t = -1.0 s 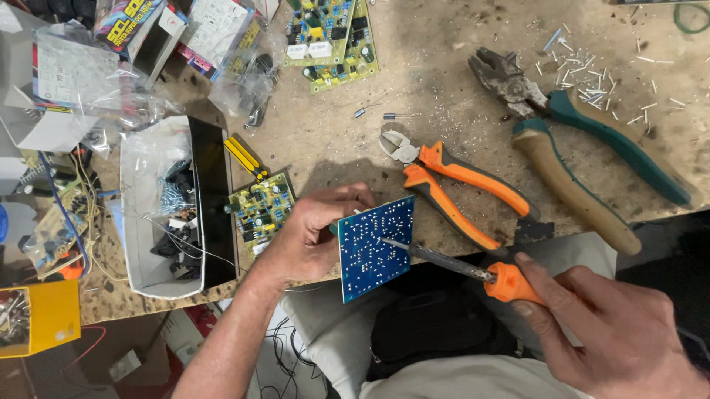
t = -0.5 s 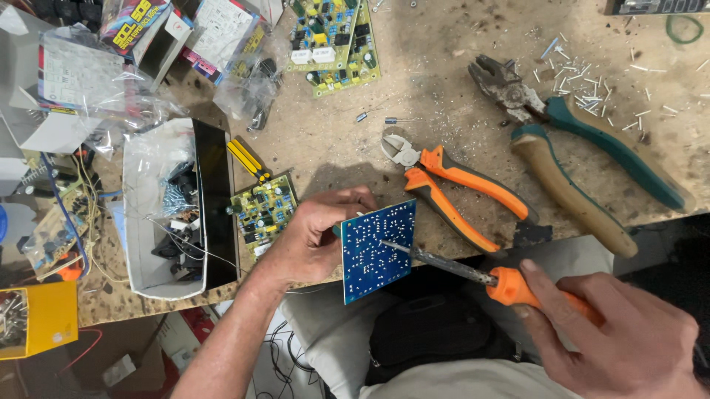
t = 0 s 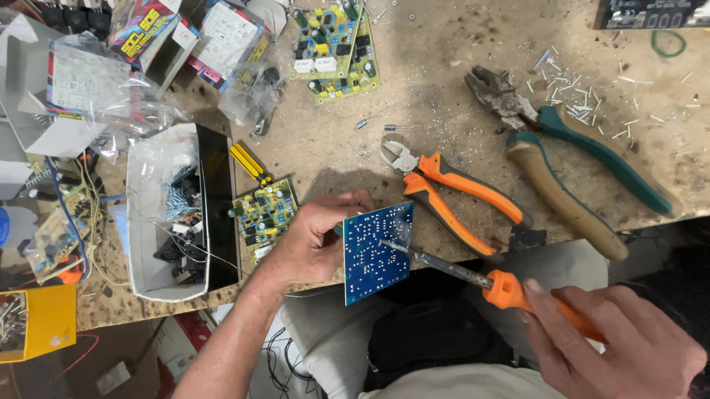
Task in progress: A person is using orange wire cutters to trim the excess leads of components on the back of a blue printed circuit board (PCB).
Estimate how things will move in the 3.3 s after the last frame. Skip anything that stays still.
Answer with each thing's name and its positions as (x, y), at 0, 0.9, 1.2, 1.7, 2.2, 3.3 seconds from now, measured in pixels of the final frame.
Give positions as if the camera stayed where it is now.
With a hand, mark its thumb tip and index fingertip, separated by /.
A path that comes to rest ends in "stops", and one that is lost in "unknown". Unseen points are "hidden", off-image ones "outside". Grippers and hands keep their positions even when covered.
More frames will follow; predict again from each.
orange-handled soldering iron: (497, 286) (496, 283) (507, 283) (500, 281) (499, 282) outside
right hand: (529, 305)/(528, 280) (529, 296)/(529, 285) (541, 296)/(546, 283) (535, 301)/(532, 282) (536, 298)/(531, 283) outside

